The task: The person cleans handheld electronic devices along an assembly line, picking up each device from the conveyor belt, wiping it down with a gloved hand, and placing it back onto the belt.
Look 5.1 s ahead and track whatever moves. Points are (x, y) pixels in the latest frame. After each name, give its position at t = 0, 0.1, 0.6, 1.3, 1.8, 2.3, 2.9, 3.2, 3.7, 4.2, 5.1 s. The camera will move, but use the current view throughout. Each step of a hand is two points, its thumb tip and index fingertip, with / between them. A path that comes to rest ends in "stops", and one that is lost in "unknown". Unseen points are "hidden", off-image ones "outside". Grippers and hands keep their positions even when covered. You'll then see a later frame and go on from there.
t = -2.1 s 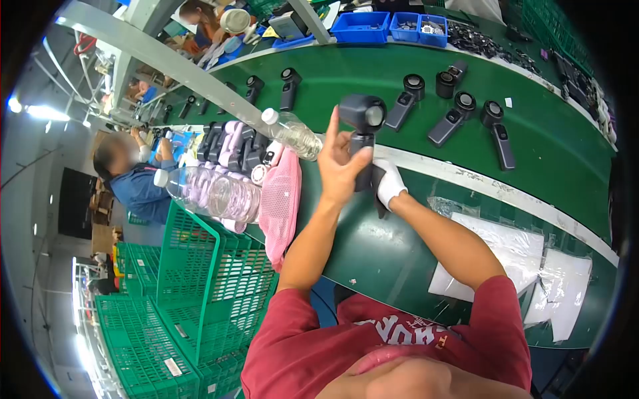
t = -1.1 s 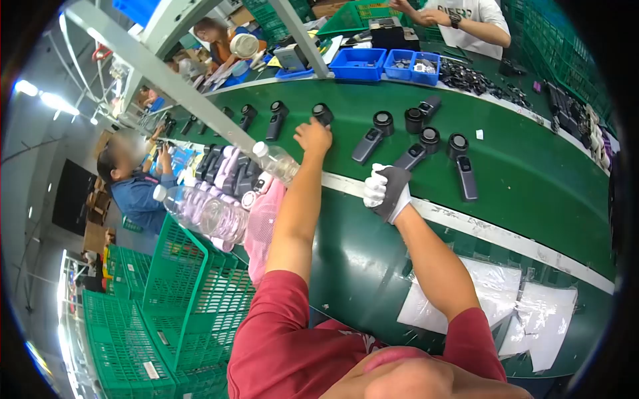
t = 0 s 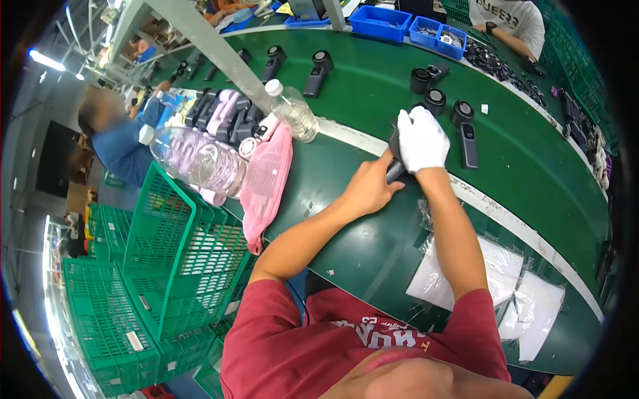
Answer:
dark gray handheld fan: (399, 165) (399, 164) (395, 137) (398, 153) (369, 129) (375, 130) (331, 72) (308, 72) stops
dark gray handheld fan: (429, 104) (429, 104) (429, 104) (429, 104) (429, 104) (429, 104) (429, 104) (413, 92) (505, 135) (508, 146) (508, 146)
dark gray handheld fan: (466, 132) (466, 132) (466, 132) (466, 132) (466, 132) (466, 132) (466, 132) (466, 132) (522, 151) (524, 160) (524, 160)
dark gray handheld fan: (428, 77) (428, 77) (428, 77) (428, 77) (428, 77) (428, 77) (428, 77) (428, 77) (428, 77) (428, 77) (360, 137)
dark gray wiping cloth: (396, 143) (409, 147) (404, 158) (442, 131) (371, 186) (376, 175) (381, 162) (406, 165) (469, 167) (477, 157) (434, 147)
left hand: (398, 185)/(392, 139) (394, 191)/(393, 143) (398, 174)/(383, 125) (403, 183)/(385, 132) (387, 150)/(351, 105) (392, 136)/(383, 110) (363, 77)/(342, 63) (393, 110)/(382, 87) (502, 155)/(498, 133) (451, 63)/(431, 49) (363, 128)/(375, 127)
right hand: (399, 117)/(409, 123) (399, 121)/(399, 124) (400, 120)/(389, 125) (440, 109)/(440, 120) (372, 147)/(362, 147) (382, 138)/(367, 130) (382, 125)/(378, 136) (377, 141)/(390, 153) (428, 137)/(445, 155) (442, 118)/(460, 142) (432, 117)/(435, 138)

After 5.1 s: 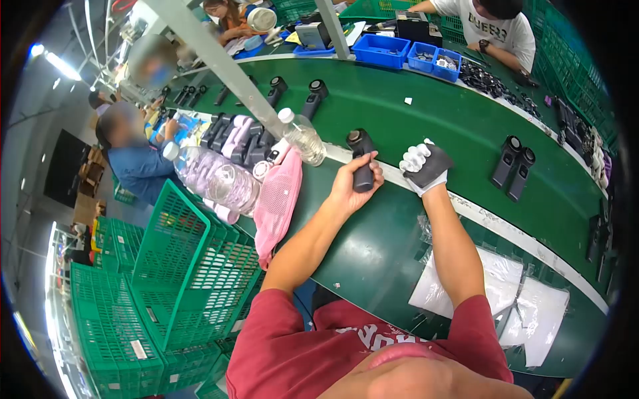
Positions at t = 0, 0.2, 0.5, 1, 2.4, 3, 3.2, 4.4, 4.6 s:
dark gray handheld fan: (506, 161) (506, 161) (506, 161) (506, 161) (506, 161) (506, 161) (506, 161) (506, 161) (437, 129)
dark gray handheld fan: (361, 159) (358, 141) (387, 175) (398, 179) (394, 175) (376, 153) (352, 145) (335, 100) (304, 99)
dark gray wiping cloth: (430, 166) (425, 164) (390, 163) (414, 161) (432, 145) (383, 187) (369, 198) (399, 172) (420, 172)
left hand: (366, 151)/(376, 151) (375, 165)/(346, 128) (394, 192)/(386, 161) (386, 200)/(395, 162) (395, 202)/(387, 160) (390, 173)/(358, 131) (364, 154)/(347, 131) (368, 103)/(349, 96) (442, 134)/(427, 128)
right hand: (427, 139)/(431, 158) (426, 133)/(423, 152) (401, 131)/(408, 139) (396, 146)/(399, 153) (434, 133)/(434, 129) (378, 161)/(367, 157) (372, 166)/(360, 170) (383, 152)/(393, 163) (406, 148)/(414, 161)

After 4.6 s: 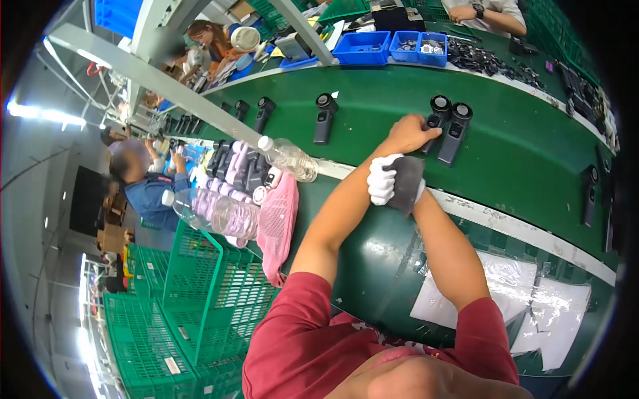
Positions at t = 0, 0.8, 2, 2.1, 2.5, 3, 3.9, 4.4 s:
dark gray handheld fan: (434, 122) (358, 173) (353, 178) (371, 183) (386, 192) (360, 185) (347, 191) (338, 109)
dark gray wiping cloth: (405, 183) (400, 159) (409, 164) (403, 154) (407, 157) (399, 174) (411, 169) (417, 165)
left hand: (432, 132)/(417, 126) (376, 189)/(352, 150) (376, 195)/(357, 157) (382, 202)/(365, 163) (388, 216)/(378, 172) (385, 198)/(355, 158) (371, 195)/(366, 169) (351, 115)/(333, 110)
right hand: (385, 159)/(398, 172) (396, 133)/(399, 143) (404, 135)/(399, 145) (410, 134)/(406, 137) (419, 129)/(422, 132) (389, 147)/(379, 151) (373, 168)/(360, 169) (412, 139)/(416, 154)

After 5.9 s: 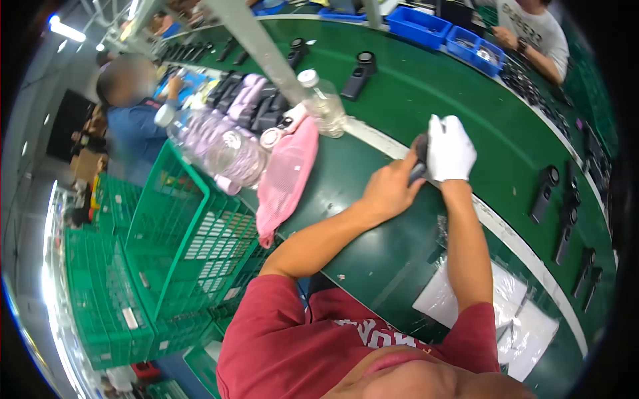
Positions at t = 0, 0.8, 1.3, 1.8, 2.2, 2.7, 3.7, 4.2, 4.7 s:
dark gray handheld fan: (420, 165) (428, 149) (435, 167) (417, 145) (415, 143) (440, 162) (350, 65) stops
dark gray handheld fan: (544, 194) (544, 194) (544, 194) (544, 194) (544, 194) (544, 194) (544, 194) (521, 112) (471, 166)
dark gray wiping cloth: (421, 148) (429, 176) (466, 144) (468, 153) hidden hidden (483, 172) (501, 178) hidden
left hand: (420, 181)/(416, 147) (423, 175)/(408, 130) (421, 198)/(422, 146) (415, 180)/(404, 130) (423, 169)/(399, 118) (431, 182)/(431, 141) (443, 94)/(427, 87) (482, 127)/(469, 109) (429, 189)/(422, 135)
right hand: (433, 120)/(441, 130) (433, 131)/(420, 135) (472, 130)/(468, 131) (468, 123)/(467, 136) (415, 148)/(404, 146) (413, 145)/(408, 140) (486, 140)/(484, 157) (512, 146)/(507, 161) (455, 121)/(451, 127)

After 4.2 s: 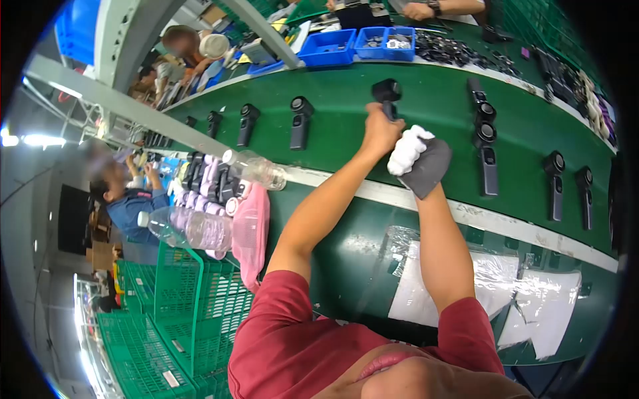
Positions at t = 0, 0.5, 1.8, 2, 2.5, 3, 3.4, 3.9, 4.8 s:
dark gray handheld fan: (387, 103) (322, 197) (330, 202) (336, 204) (316, 199) (296, 182) (322, 201) (296, 108) (268, 131)
dark gray handheld fan: (487, 158) (487, 158) (487, 158) (487, 158) (487, 158) (487, 158) (487, 158) (487, 158) (315, 151)
dark gray wiping cloth: (427, 168) hidden (368, 171) (376, 160) (373, 180) (337, 212) (344, 202) (354, 189) (390, 174)
left hand: (404, 122)/(386, 110) (358, 209)/(335, 163) (358, 231)/(340, 178) (355, 232)/(340, 180) (363, 219)/(318, 168) (313, 194)/(289, 163) (341, 213)/(317, 173) (312, 111)/(294, 113) (345, 155)/(310, 129)
right hand: (427, 130)/(428, 148) (359, 137)/(359, 144) (366, 141)/(365, 152) (373, 136)/(375, 142) (352, 161)/(340, 163) (328, 178)/(314, 180) (343, 168)/(328, 170) (336, 163)/(351, 180) (379, 138)/(389, 158)

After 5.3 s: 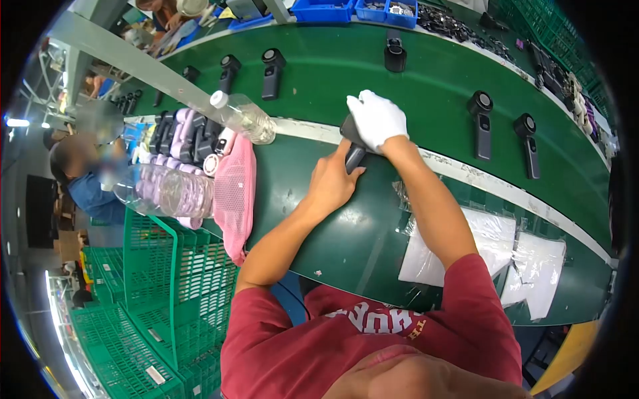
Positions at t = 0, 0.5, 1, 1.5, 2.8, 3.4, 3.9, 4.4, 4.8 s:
dark gray handheld fan: (357, 150) (350, 146) (351, 140) (359, 143) (304, 69) (269, 71) stops
dark gray handheld fan: (394, 52) (394, 52) (394, 52) (394, 52) (394, 52) (355, 31) (314, 59) (344, 134) (345, 148)
dark gray wiping cloth: (352, 129) (377, 114) (368, 122) (391, 105) (337, 161) (367, 132) (380, 125) (376, 131) (373, 135)
left hand: (361, 169)/(351, 132) (359, 172)/(342, 120) (360, 168)/(340, 125) (362, 175)/(340, 131) (331, 84)/(311, 75) (349, 55)/(326, 37) (271, 55)/(300, 58) (356, 159)/(330, 116) (358, 179)/(347, 122)
right hand: (349, 104)/(359, 108) (347, 104)/(338, 106) (361, 104)/(359, 94) (395, 85)/(392, 84) (327, 126)/(322, 128) (348, 102)/(363, 120) (364, 99)/(377, 116) (351, 99)/(355, 94) (343, 114)/(342, 121)

